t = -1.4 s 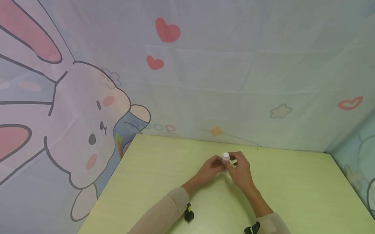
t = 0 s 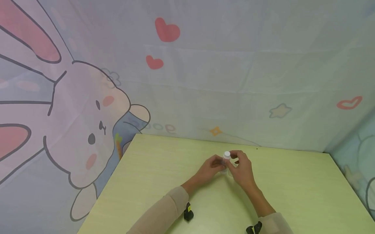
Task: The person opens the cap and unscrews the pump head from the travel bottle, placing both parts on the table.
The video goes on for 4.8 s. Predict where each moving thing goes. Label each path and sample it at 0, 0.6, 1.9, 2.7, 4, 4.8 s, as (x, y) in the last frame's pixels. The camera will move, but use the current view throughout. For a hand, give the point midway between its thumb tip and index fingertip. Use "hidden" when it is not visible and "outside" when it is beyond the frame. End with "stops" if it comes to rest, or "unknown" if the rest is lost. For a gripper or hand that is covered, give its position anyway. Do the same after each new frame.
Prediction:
white pump head: (227, 156) (228, 155) (231, 155) (233, 155) (236, 158) (238, 160)
right hand: (223, 154) (224, 154) (226, 154) (228, 154) (232, 157) (234, 158)

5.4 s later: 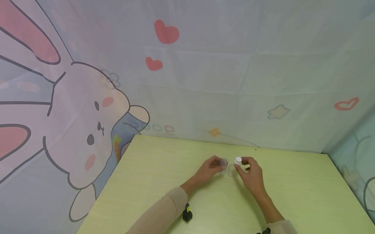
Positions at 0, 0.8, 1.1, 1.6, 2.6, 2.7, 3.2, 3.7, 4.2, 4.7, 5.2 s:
white pump head: (238, 161) (242, 160) (243, 161) (243, 163) (241, 166) stops
right hand: (233, 160) (238, 158) (238, 159) (239, 161) (236, 164) (236, 164) (236, 165) stops

